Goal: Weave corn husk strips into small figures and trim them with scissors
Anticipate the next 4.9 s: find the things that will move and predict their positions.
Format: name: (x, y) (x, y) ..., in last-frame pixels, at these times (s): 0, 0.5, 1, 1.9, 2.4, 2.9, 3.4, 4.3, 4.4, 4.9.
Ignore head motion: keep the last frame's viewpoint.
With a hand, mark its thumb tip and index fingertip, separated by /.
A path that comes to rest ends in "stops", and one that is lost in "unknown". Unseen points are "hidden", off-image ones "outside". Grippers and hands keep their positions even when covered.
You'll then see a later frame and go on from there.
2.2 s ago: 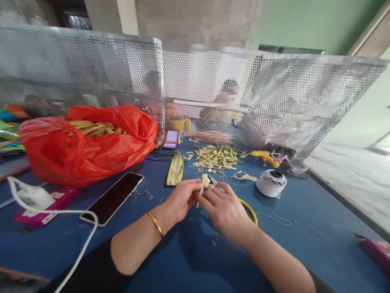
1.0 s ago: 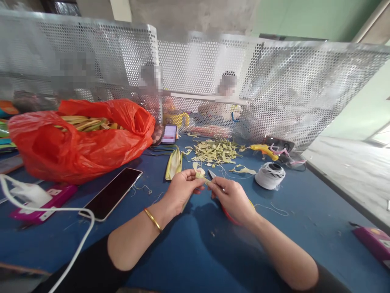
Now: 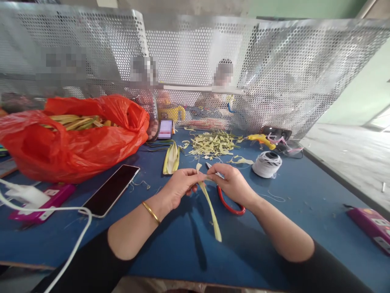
pale woven corn husk strips: (202, 178) (205, 179) (212, 186) (201, 170) (202, 167) (198, 166) (203, 171) (201, 169) (202, 171) (209, 178)
left hand: (210, 175)/(202, 181) (210, 172)/(209, 183) (217, 187)/(212, 197) (206, 169)/(204, 174) (208, 172)/(207, 169) (204, 171)/(201, 167) (209, 170)/(202, 173) (203, 164)/(200, 172) (206, 166)/(202, 175) (215, 180)/(209, 184)
right hand: (209, 174)/(210, 181) (208, 171)/(208, 183) (207, 171)/(210, 179) (224, 159)/(218, 161) (196, 181)/(194, 189) (208, 173)/(207, 174) (208, 177)/(210, 188) (211, 171)/(209, 180) (209, 167)/(207, 177) (209, 169)/(215, 177)

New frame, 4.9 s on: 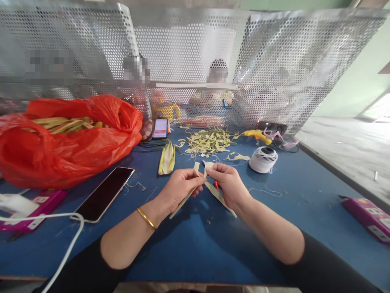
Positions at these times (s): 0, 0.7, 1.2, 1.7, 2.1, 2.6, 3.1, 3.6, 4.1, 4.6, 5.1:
pale woven corn husk strips: (204, 177) (206, 176) (204, 174) (208, 186) (209, 189) (199, 171) (195, 168) (198, 169) (195, 170) (197, 171) (200, 173)
left hand: (210, 178)/(205, 182) (211, 177)/(205, 183) (208, 174)/(203, 180) (214, 185)/(208, 195) (218, 190)/(209, 199) (201, 168)/(198, 172) (196, 165)/(195, 167) (198, 168)/(197, 169) (193, 164)/(196, 167) (202, 167)/(196, 176) (203, 166)/(197, 178)
right hand: (204, 168)/(211, 176) (207, 165)/(212, 174) (209, 163)/(206, 168) (200, 170)/(205, 180) (198, 176)/(203, 181) (202, 171)/(207, 179) (204, 167)/(200, 172) (198, 174)/(197, 178) (196, 174)/(198, 174) (200, 172)/(199, 172) (201, 169)/(204, 175)

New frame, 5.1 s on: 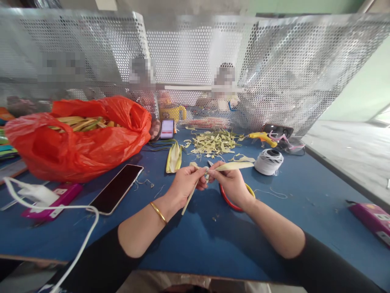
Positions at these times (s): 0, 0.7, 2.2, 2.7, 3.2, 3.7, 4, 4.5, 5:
pale woven corn husk strips: (207, 172) (210, 163) (210, 174) (210, 174) (205, 168) (215, 188) (202, 172) (193, 167) (194, 169)
left hand: (210, 165)/(205, 177) (209, 171)/(208, 162) (216, 172)/(212, 180) (214, 172)/(213, 179) (207, 169)/(205, 177) (222, 184)/(218, 198) (209, 168)/(208, 179) (195, 159)/(202, 161) (196, 161)/(202, 162)
right hand: (209, 168)/(211, 174) (214, 160)/(216, 168) (210, 165)/(215, 174) (213, 162)/(220, 173) (212, 168)/(210, 174) (207, 172)/(213, 178) (208, 179)/(205, 183) (203, 177)/(203, 182) (203, 184)/(199, 186)

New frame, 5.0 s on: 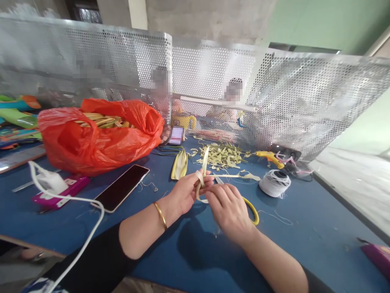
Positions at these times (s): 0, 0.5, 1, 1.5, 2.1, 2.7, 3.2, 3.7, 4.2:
pale woven corn husk strips: (201, 179) (211, 183) (215, 183) (204, 175) (212, 182) (215, 184) (208, 178) (208, 179) (210, 181)
left hand: (203, 172)/(209, 174) (217, 176)/(218, 184) (219, 184)/(222, 185) (211, 174)/(209, 174) (220, 185)/(215, 185) (224, 190)/(217, 191) (213, 180)/(209, 182) (212, 179)/(210, 181) (214, 183)/(211, 187)
right hand: (209, 196)/(204, 197) (221, 183)/(219, 188) (220, 180)/(222, 189) (217, 180)/(217, 184) (221, 185)/(213, 187) (221, 179)/(222, 186) (214, 189)/(215, 196) (230, 172)/(225, 174) (232, 174)/(229, 166)

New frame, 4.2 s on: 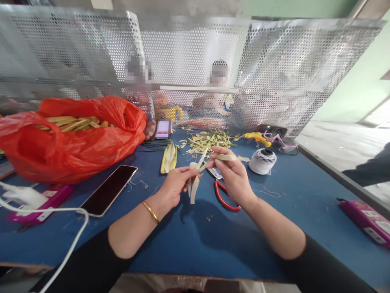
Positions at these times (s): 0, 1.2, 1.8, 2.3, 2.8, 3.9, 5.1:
pale woven corn husk strips: (197, 169) (201, 173) (202, 176) (212, 189) (208, 183) (195, 170) (193, 170)
left hand: (201, 170)/(199, 175) (204, 175)/(202, 178) (206, 183)/(205, 188) (209, 194)/(210, 203) (216, 190)/(210, 196) (206, 173)/(199, 179) (197, 162)/(196, 171)
right hand: (216, 158)/(213, 152) (206, 172)/(205, 169) (205, 172)/(204, 178) (217, 160)/(219, 165) (212, 162)/(215, 165) (198, 184)/(195, 187) (198, 175)/(201, 173)

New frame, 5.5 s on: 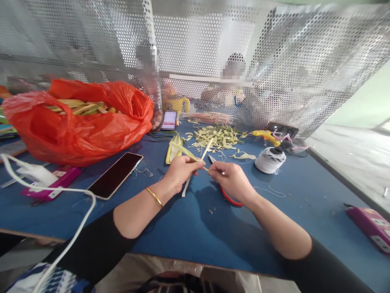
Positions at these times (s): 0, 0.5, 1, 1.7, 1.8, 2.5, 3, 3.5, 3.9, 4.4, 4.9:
pale woven corn husk strips: (201, 164) (212, 174) (211, 180) (206, 162) (206, 162) (203, 159) (204, 164) (211, 171) (210, 175) (215, 179) (204, 166)
left hand: (210, 163)/(202, 165) (220, 177)/(215, 185) (227, 188)/(217, 193) (212, 166)/(211, 162) (211, 166)/(209, 161) (207, 161)/(206, 159) (211, 164)/(206, 165) (219, 174)/(212, 178) (221, 181)/(211, 189) (228, 188)/(215, 195) (208, 161)/(206, 168)
right hand: (210, 171)/(211, 179) (211, 164)/(212, 171) (210, 167)/(213, 176) (204, 175)/(209, 185) (206, 177)/(210, 185) (212, 163)/(214, 168) (210, 166)/(213, 178) (212, 162)/(216, 173) (208, 167)/(212, 176) (212, 164)/(216, 174) (204, 171)/(210, 180)

